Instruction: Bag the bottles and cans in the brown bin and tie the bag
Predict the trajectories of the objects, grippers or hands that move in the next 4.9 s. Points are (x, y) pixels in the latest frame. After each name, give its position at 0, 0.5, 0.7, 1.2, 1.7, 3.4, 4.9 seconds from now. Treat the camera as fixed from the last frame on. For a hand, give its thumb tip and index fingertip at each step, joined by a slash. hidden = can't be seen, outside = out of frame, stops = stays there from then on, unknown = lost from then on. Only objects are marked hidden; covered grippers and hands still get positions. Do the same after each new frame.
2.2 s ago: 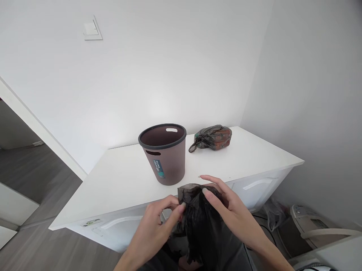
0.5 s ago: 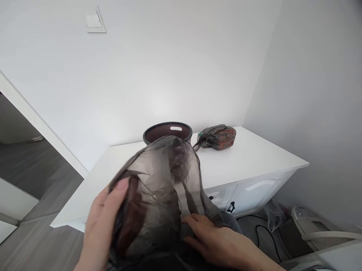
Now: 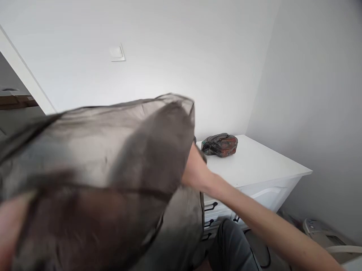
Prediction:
empty black bin liner: (113, 181) (162, 140) (159, 149) (146, 144) (157, 147) (160, 135) (181, 162)
right hand: (156, 165)/(155, 149) (190, 136)/(191, 134) (183, 136)/(186, 139) unknown

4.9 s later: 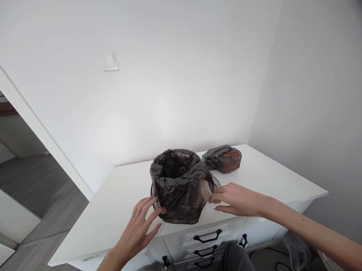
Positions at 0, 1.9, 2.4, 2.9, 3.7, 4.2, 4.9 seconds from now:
brown plastic waste bin: (177, 187) (253, 169) (257, 168) stops
empty black bin liner: (181, 186) (260, 166) (264, 164) stops
left hand: (156, 221)/(163, 212) (142, 209)/(141, 205) (142, 210)/(141, 205) (142, 210)/(138, 203) stops
right hand: (217, 207)/(214, 208) (263, 167)/(265, 161) (216, 207)/(210, 194) (205, 199)/(205, 187) (206, 196)/(205, 187) stops

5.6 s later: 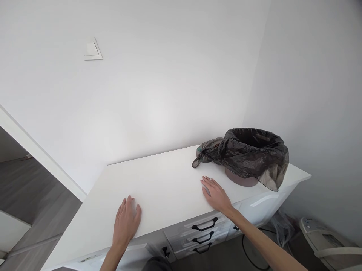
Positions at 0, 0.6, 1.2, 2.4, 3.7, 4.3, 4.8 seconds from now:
black bag filled with cans and bottles: (213, 151) (213, 151) (213, 151) (213, 151) (204, 153) (177, 180) (175, 180)
left hand: (137, 206)/(133, 199) (138, 206)/(133, 199) (138, 205)/(133, 198) (135, 205)/(133, 201) (132, 207)/(132, 204) (156, 206)/(160, 199) (176, 208)/(174, 190)
right hand: (204, 188)/(201, 180) (204, 188)/(200, 180) (204, 188)/(200, 180) (204, 187)/(199, 181) (196, 171)/(194, 165) (194, 202)/(188, 201) (184, 204)/(178, 197)

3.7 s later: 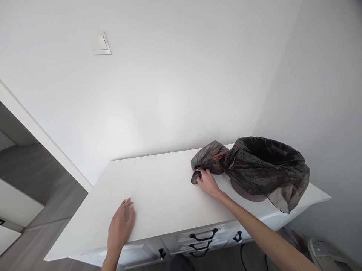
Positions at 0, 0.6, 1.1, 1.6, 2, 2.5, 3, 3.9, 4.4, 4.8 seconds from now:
black bag filled with cans and bottles: (210, 159) (180, 188) (177, 187) (180, 192) (183, 192) (183, 195) (185, 195) (187, 201) (186, 205) (185, 202)
left hand: (132, 209)/(133, 204) (155, 214)/(160, 207) (176, 216)/(175, 197) (169, 215)/(165, 204) (172, 214)/(165, 202) (169, 212)/(165, 203) (161, 209)/(163, 206) (185, 229)/(189, 226) (193, 231)/(207, 225) (192, 219)/(197, 211)
right hand: (200, 177)/(198, 171) (196, 215)/(189, 213) (184, 213)/(178, 205) (193, 209)/(188, 206) (209, 201)/(205, 193) (195, 214)/(187, 206) (219, 209)/(211, 204) (223, 239)/(213, 241) (225, 199)/(218, 195) (222, 200)/(216, 196)

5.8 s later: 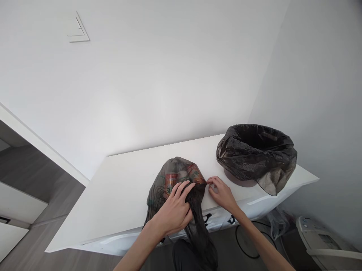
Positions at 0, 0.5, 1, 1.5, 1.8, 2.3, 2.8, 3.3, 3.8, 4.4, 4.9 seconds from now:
clear bottle with teal cap: hidden hidden (195, 210) (187, 214) (185, 216) (186, 215) (182, 227) (105, 179) (119, 166) (123, 166) (121, 168)
left hand: (191, 211)/(185, 214) (186, 205)/(186, 208) (196, 215)/(202, 211) (190, 221)/(194, 215) (186, 221)/(190, 216) (185, 223)/(193, 216) (178, 234)/(179, 222) (90, 176)/(88, 166) (118, 157)/(113, 155) (125, 161)/(114, 157) (139, 210)/(132, 203)
right hand: (211, 187)/(207, 185) (211, 187)/(207, 185) (211, 186)/(207, 185) (211, 187)/(207, 187) (211, 188)/(206, 183) (206, 202)/(196, 183) (203, 193)/(199, 176) (202, 192)/(200, 174) (200, 193)/(203, 172) stops

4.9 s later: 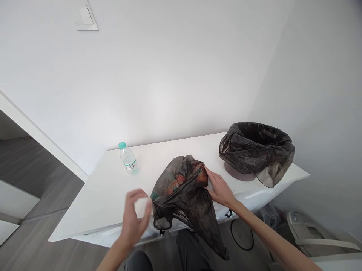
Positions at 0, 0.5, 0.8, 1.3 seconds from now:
left hand: (148, 196)/(142, 189) (156, 209)/(157, 207) (147, 203)/(148, 202) (167, 221)/(174, 212)
right hand: (204, 186)/(206, 167) (206, 226)/(198, 206) (177, 233)/(167, 217) (176, 195)/(170, 193)

